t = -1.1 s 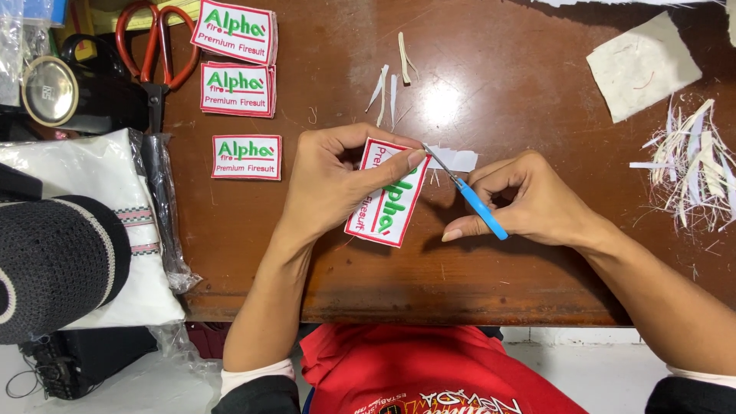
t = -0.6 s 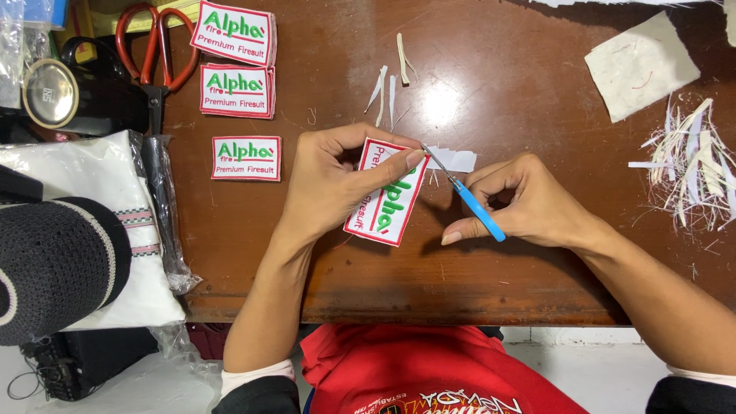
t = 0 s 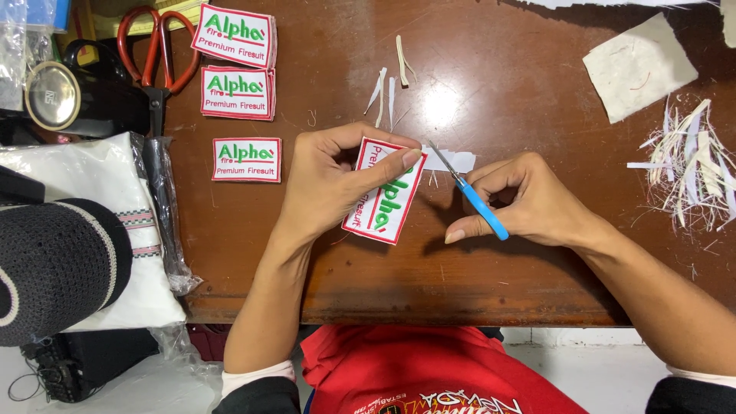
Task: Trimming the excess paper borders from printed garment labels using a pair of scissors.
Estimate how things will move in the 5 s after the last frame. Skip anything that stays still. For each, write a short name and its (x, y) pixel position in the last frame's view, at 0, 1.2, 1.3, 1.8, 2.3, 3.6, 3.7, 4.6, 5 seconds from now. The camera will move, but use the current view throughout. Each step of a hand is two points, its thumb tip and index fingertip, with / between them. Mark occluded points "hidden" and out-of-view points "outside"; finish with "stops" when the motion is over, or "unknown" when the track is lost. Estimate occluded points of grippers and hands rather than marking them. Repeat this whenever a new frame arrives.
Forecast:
red-bordered Alpha garment label: (384, 191) (403, 185) (413, 194) (435, 203) (439, 204) (438, 188) (439, 189) (442, 180) (438, 171)
blue-handled scissors: (468, 190) (483, 170) (509, 148) (529, 135) (511, 152) (516, 147) (511, 148) (521, 145) (555, 120)
left hand: (417, 157)/(413, 141) (412, 143)/(403, 126) (428, 155)/(421, 138) (449, 167)/(445, 153) (455, 173)/(451, 158) (444, 153)/(442, 140) (446, 155)/(444, 141) (439, 143)/(436, 134) (428, 137)/(425, 128)
right hand: (446, 237)/(493, 234) (450, 210)/(472, 216) (455, 180)/(481, 192) (466, 164)/(498, 176) (455, 177)/(472, 170) (458, 172)/(468, 162) (459, 172)/(471, 161) (463, 172)/(481, 170) (485, 132)/(500, 136)

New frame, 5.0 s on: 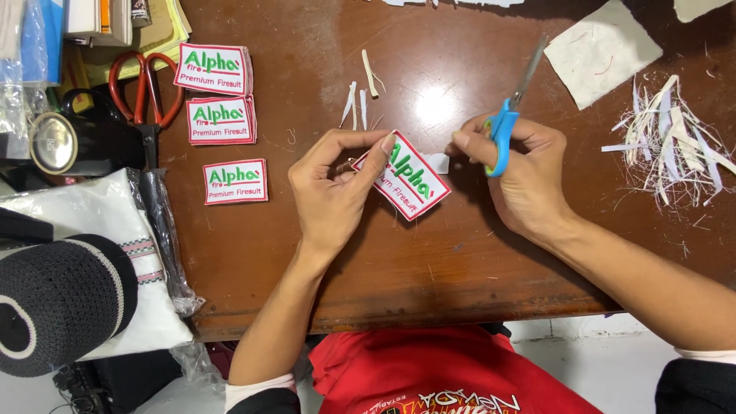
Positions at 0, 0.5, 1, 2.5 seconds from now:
red-bordered Alpha garment label: (401, 176) (409, 179) (413, 186) (399, 174)
blue-handled scissors: (507, 115) (506, 116) (505, 117) (480, 131)
left hand: (388, 145)/(383, 137) (398, 150)/(397, 142) (408, 156)/(407, 149) (379, 139)/(376, 134)
right hand: (444, 134)/(459, 136) (448, 135)/(466, 145) (446, 137)/(463, 140) (438, 158)/(447, 149)

